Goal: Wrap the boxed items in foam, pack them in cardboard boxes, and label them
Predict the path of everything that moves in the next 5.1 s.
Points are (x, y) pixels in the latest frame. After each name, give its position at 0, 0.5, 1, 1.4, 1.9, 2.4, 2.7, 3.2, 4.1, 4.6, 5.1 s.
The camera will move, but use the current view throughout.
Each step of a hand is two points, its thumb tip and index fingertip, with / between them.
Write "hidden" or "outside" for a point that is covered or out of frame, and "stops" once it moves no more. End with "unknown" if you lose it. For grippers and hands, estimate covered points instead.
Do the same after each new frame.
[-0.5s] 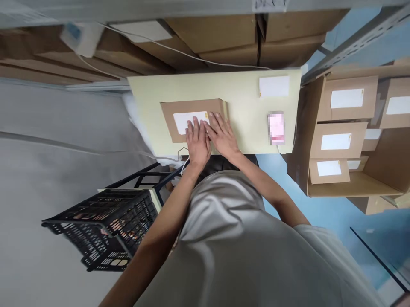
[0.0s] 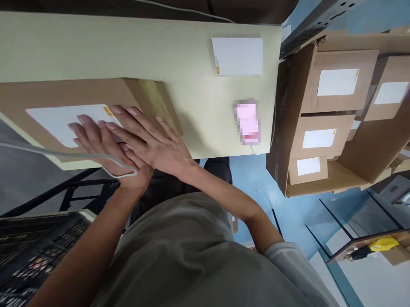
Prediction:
small cardboard box with white label: (83, 118) (83, 118) (83, 118) (105, 118) (246, 182) (341, 169) (376, 158) (362, 145) stops
left hand: (131, 144)/(101, 119) (128, 142)/(95, 111) (130, 143)/(116, 117) (21, 153)/(13, 133) (159, 255)/(182, 199) (359, 200)/(359, 182) (398, 175)/(397, 159) (334, 170)/(336, 171) (248, 170)/(248, 169) (239, 170)/(239, 170) (191, 189)/(194, 189)
right hand: (133, 158)/(97, 124) (134, 166)/(84, 138) (134, 140)/(120, 119) (136, 158)/(184, 126) (273, 257)/(275, 216) (368, 211)/(352, 202) (380, 196)/(366, 190) (354, 167)/(339, 159) (263, 162)/(261, 159) (248, 161)/(246, 158) (191, 191)/(197, 180)

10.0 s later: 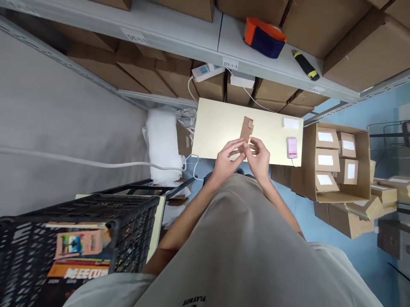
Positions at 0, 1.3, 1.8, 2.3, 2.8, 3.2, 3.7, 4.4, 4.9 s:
flat pink box with colorful picture: (246, 135) (219, 118) (241, 110) (255, 126) (270, 116) (262, 118) (243, 112) (225, 121) (230, 124)
left hand: (246, 153)/(246, 143) (208, 121)/(209, 123) (245, 124)/(240, 124) (248, 125)/(243, 131) (270, 129)/(267, 130) (253, 119)/(245, 119) (241, 123)/(237, 119) (217, 123)/(216, 127) (218, 124)/(219, 122)
right hand: (242, 142)/(244, 139) (231, 121)/(231, 123) (239, 120)/(238, 121) (263, 125)/(252, 127) (268, 124)/(261, 123) (268, 119)/(259, 120) (242, 123)/(239, 121) (234, 124)/(229, 125) (243, 122)/(238, 123)

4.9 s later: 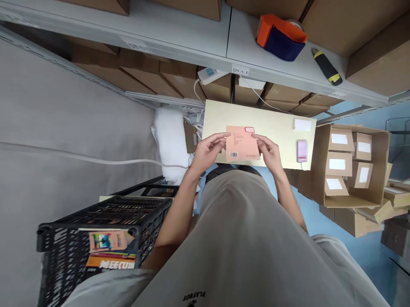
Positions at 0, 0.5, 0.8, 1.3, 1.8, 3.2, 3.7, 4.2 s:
flat pink box with colorful picture: (242, 143) (248, 140) (250, 142) (260, 146) (239, 143) (220, 123) stops
white foam sheet: hidden hidden hidden hidden hidden (135, 141) (123, 143) (106, 146)
left hand: (230, 142)/(230, 137) (237, 137)/(235, 136) (251, 146)/(254, 140) (254, 146)/(250, 138) (233, 148)/(229, 146) (180, 164)/(179, 168) unknown
right hand: (255, 140)/(250, 138) (262, 142)/(251, 149) (261, 141)/(246, 137) (270, 139)/(250, 143) (242, 145)/(241, 143) (155, 160)/(159, 160) (171, 164)/(175, 165) (165, 159)/(158, 153)

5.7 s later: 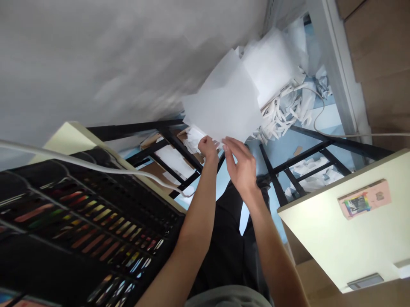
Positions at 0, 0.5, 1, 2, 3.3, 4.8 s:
flat pink box with colorful picture: (365, 199) (365, 199) (365, 199) (365, 199) (365, 199) (362, 230)
white foam sheet: hidden (351, 205) outside outside outside (374, 238)
right hand: (225, 148)/(215, 139) (246, 172)/(232, 159) (396, 265)/(379, 249) (385, 269)/(372, 258) (364, 252)/(372, 240) (367, 241)/(361, 232)

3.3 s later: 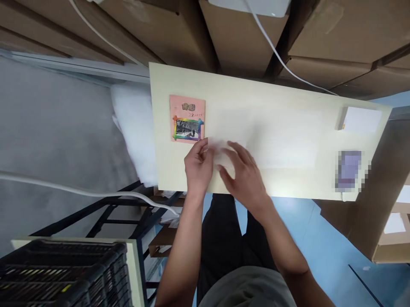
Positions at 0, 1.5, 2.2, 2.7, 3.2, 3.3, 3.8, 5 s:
flat pink box with colorful picture: (188, 119) (247, 138) (245, 135) (246, 135) (249, 135) (249, 135) (249, 134) (275, 142)
white foam sheet: (266, 136) (268, 133) (268, 135) (270, 133) (282, 133) (282, 133) (281, 131) (297, 132)
left hand: (214, 144)/(213, 141) (234, 149)/(236, 150) (220, 143)/(219, 146) (223, 143)/(220, 141) (241, 144)/(244, 139) (240, 143)/(244, 139) (244, 136)/(239, 142) unknown
right hand: (219, 164)/(215, 147) (259, 144)/(261, 139) (257, 141)/(257, 140) (257, 141)/(256, 138) (260, 143)/(257, 137) (257, 143)/(257, 137) (249, 146)/(257, 134) (281, 156)/(268, 158)

